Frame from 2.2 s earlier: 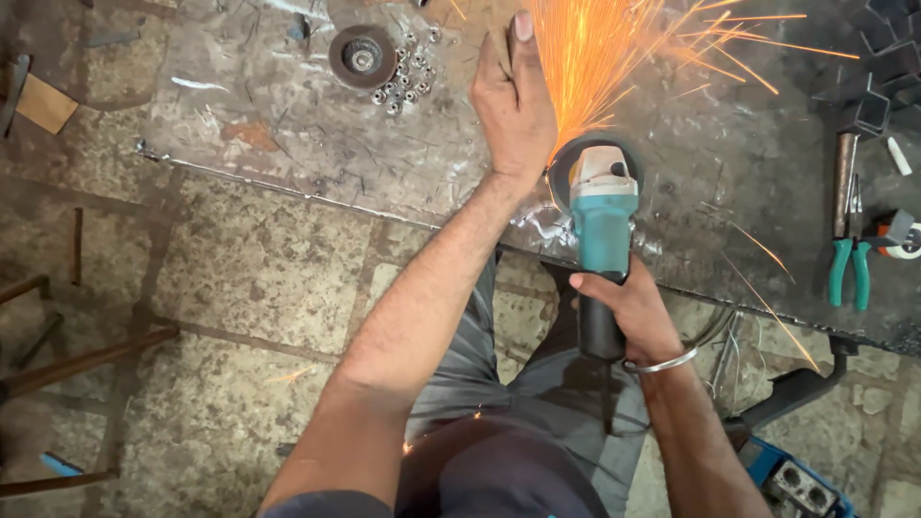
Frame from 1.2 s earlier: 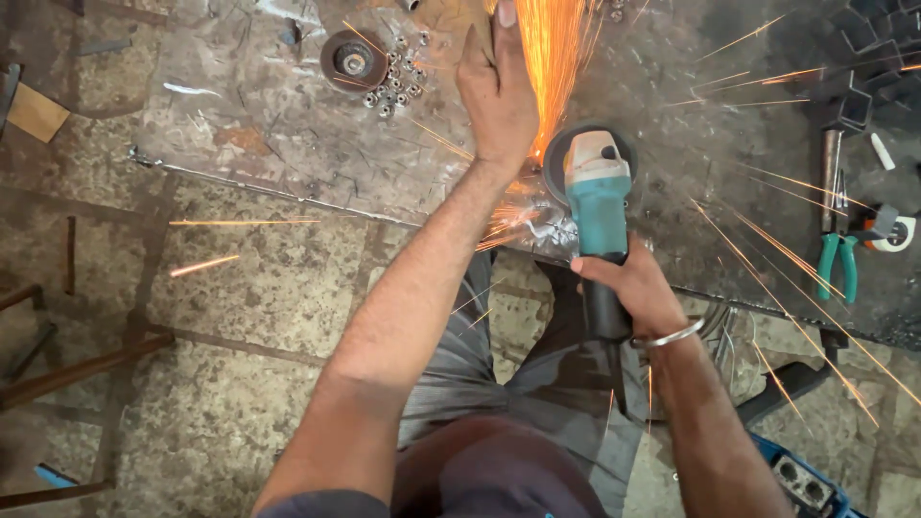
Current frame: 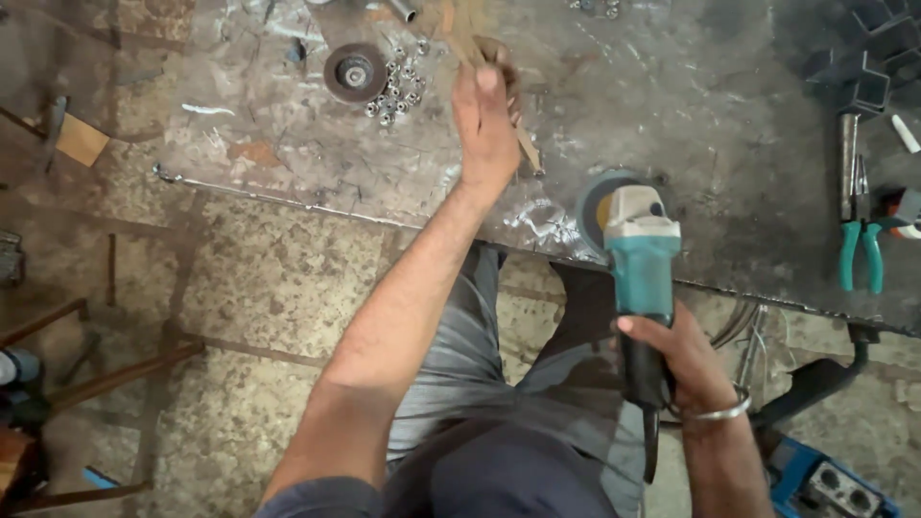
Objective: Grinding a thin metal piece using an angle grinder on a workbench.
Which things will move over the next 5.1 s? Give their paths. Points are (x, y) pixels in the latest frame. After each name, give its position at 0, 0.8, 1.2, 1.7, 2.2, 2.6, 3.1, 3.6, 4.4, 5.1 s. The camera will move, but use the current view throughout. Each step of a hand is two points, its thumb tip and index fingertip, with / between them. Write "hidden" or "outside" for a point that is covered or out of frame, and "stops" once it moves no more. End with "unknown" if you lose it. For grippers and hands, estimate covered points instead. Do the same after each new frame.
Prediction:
teal angle grinder: (643, 273) (631, 271) (620, 252) (607, 243) (611, 232) (607, 220) (606, 256) (604, 227) (623, 256) (603, 238)
flat wooden stick: (491, 83) (568, 42) (529, 45) (472, 62) (479, 68) (477, 65) (479, 65) (489, 64) (507, 78) (510, 78)
left hand: (484, 72)/(512, 65) (592, 44)/outside (527, 59)/(547, 50) (492, 75)/(506, 75) (488, 75)/(505, 91) (494, 86)/(508, 88) (496, 86)/(508, 88) (508, 79)/(507, 76) (517, 90)/(528, 83) (526, 94)/(528, 93)
right hand: (623, 324)/(626, 310) (609, 322)/(617, 298) (596, 302)/(607, 286) (585, 286)/(593, 275) (588, 276)/(598, 265) (583, 267)/(599, 248) (587, 299)/(596, 290) (578, 269)/(590, 260) (597, 302)/(606, 294) (579, 282)/(588, 273)

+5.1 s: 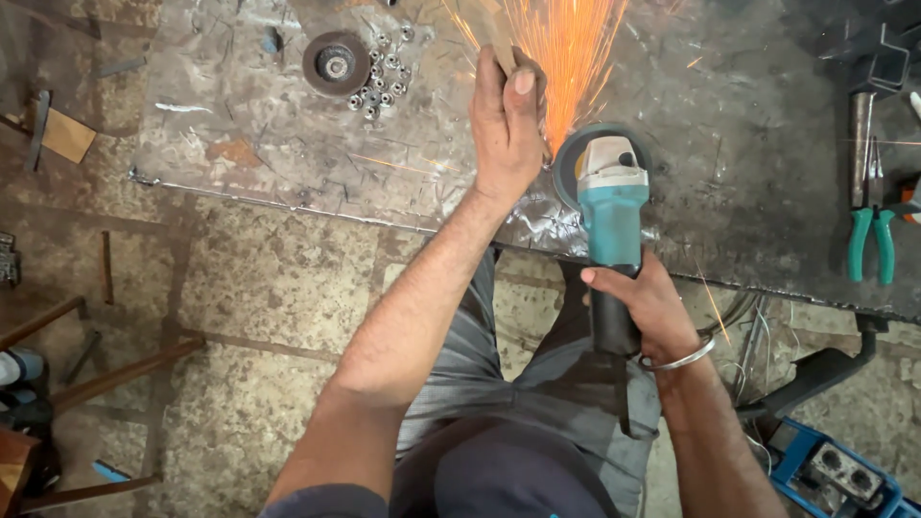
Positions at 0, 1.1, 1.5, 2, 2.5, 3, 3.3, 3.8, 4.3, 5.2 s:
teal angle grinder: (613, 226) (614, 225) (631, 241) (613, 217) (602, 169) (644, 239) (669, 258) (677, 268) (706, 270) (768, 317)
flat wooden stick: (505, 55) (495, 46) (499, 38) (504, 26) (511, 27) (494, 49) (512, 77) (487, 129) (375, 66) outside
left hand: (523, 73)/(527, 71) (511, 65)/(514, 54) (490, 30)/(510, 46) (495, 30)/(517, 49) (511, 49)/(536, 56) (521, 55)/(527, 53) (519, 92)/(526, 83) (510, 135)/(506, 108) (402, 53)/(388, 39) outside
right hand: (587, 273)/(597, 263) (589, 275)/(602, 258) (602, 291)/(614, 271) (587, 269)/(600, 254) (591, 225)/(604, 203) (616, 291)/(623, 274) (636, 304)/(639, 289) (646, 315)/(647, 296) (671, 311)/(664, 303) (746, 352)/(713, 328)

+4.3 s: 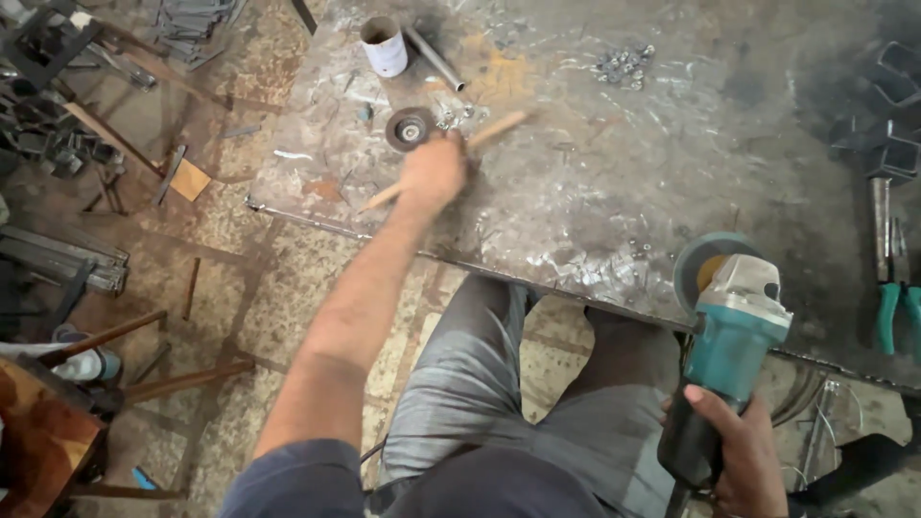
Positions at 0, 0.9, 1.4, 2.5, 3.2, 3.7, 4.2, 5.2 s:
teal angle grinder: (730, 354) (810, 421) (773, 395) (738, 414) (723, 410) (705, 397) (633, 314) (621, 281)
flat wooden stick: (443, 161) (610, 118) (535, 210) (539, 145) (548, 140) (574, 145) (547, 146) (538, 144)
left hand: (465, 154)/(456, 144) (619, 111)/(623, 108) (551, 218)/(538, 209) (558, 127)/(550, 163) (571, 132)/(560, 162) (596, 149)/(589, 165) (576, 119)/(561, 149) (554, 115)/(547, 152)
right hand: (694, 391)/(690, 386) (786, 455)/(752, 430) (741, 431)/(724, 410) (712, 453)/(697, 433) (693, 452)/(679, 430) (676, 436)/(675, 420) (609, 358)/(626, 340) (601, 325)/(611, 316)

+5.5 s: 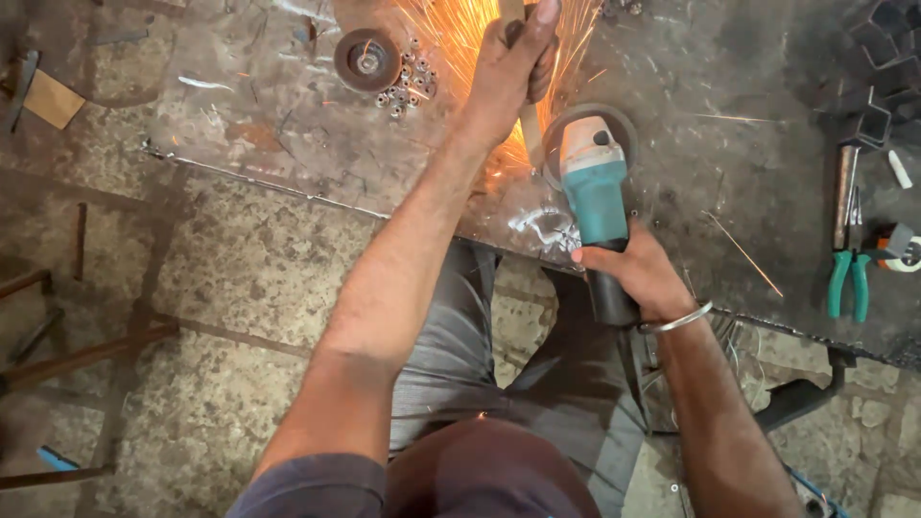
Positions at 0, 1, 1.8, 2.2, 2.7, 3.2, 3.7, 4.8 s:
teal angle grinder: (597, 203) (599, 242) (598, 240) (609, 241) (598, 243) (598, 242) (598, 242) (611, 248)
flat wooden stick: (520, 58) (489, 62) (480, 61) (469, 64) (471, 62) (470, 66) (471, 62) (479, 53)
left hand: (548, 8)/(530, 61) (515, 18)/(531, 44) (504, 21)/(511, 65) (489, 19)/(501, 65) (491, 24)/(503, 67) (491, 17)/(502, 60) (491, 21)/(500, 67) (504, 15)/(510, 55)
right hand: (578, 256)/(592, 238) (576, 285)/(583, 274) (572, 285)/(582, 269) (582, 284)/(590, 273) (572, 289)/(581, 270) (573, 288)/(582, 268) (572, 286)/(580, 269) (583, 297)/(597, 283)

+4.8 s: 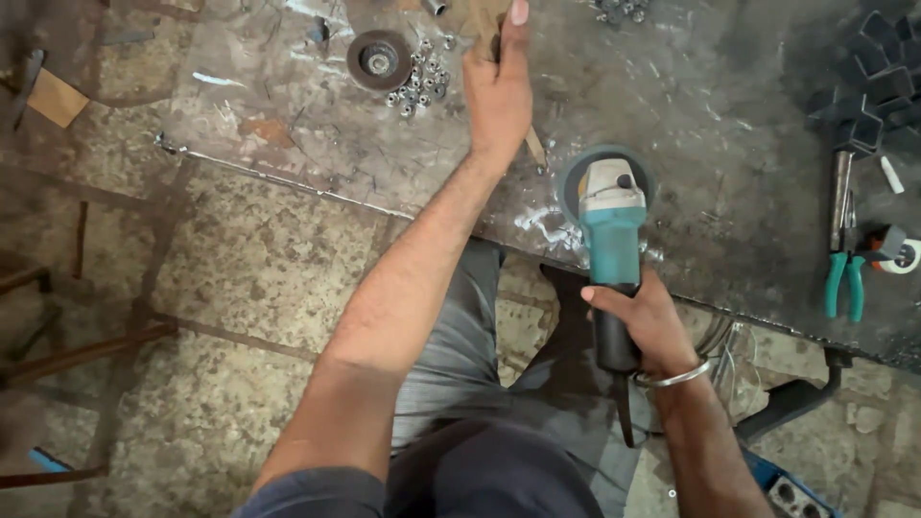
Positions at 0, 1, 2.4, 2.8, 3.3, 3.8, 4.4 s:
teal angle grinder: (614, 246) (598, 205) (611, 233) (612, 226) (609, 241) (600, 212) (599, 258)
flat wooden stick: (494, 50) (505, 52) (541, 59) (516, 57) (494, 78) (501, 84) (514, 88)
left hand: (520, 14)/(523, 54) (535, 20)/(533, 65) (579, 19)/(544, 67) (551, 27)/(525, 73) (521, 43)/(524, 81) (529, 51)/(535, 71) (544, 70)/(544, 80)
right hand: (587, 293)/(600, 281) (583, 254)/(592, 237) (592, 282)/(602, 271) (593, 270)/(598, 260) (591, 285)/(598, 269) (577, 261)/(597, 235) (586, 308)/(594, 292)

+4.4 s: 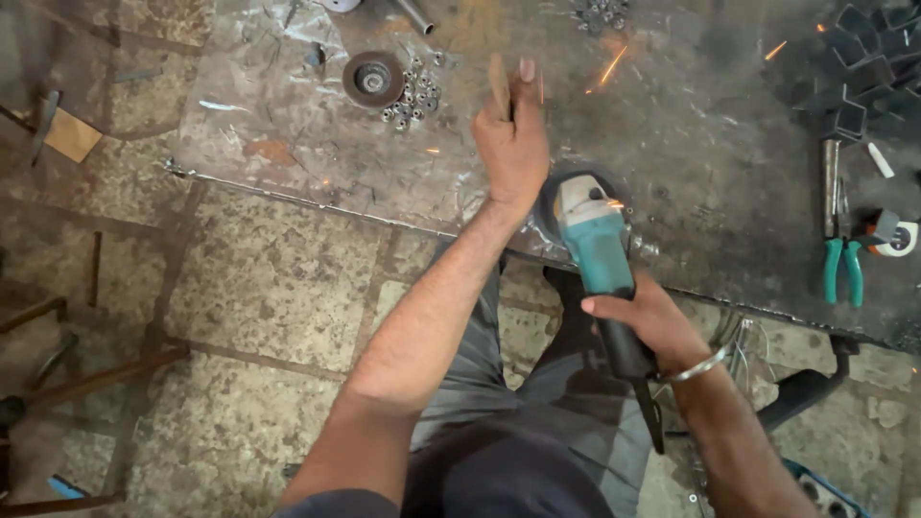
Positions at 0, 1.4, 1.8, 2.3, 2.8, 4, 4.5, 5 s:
teal angle grinder: (600, 255) (652, 309) (615, 279) (610, 266) (601, 245) (603, 223) (600, 240) (579, 201)
flat wooden stick: (501, 92) (568, 63) (494, 55) (504, 77) (486, 73) (487, 69) (476, 74) (480, 81)
left hand: (528, 73)/(530, 82) (589, 72)/(587, 43) (502, 69)/(529, 64) (506, 93)/(525, 95) (486, 79)/(506, 96) (490, 86)/(510, 97) (481, 88)/(501, 104) (485, 91)/(501, 111)
right hand: (589, 305)/(598, 289) (634, 353)/(630, 335) (595, 323)/(604, 301) (589, 308)/(598, 289) (580, 288)/(590, 273) (590, 272)/(595, 248) (582, 286)/(593, 274) (570, 254)/(584, 232)

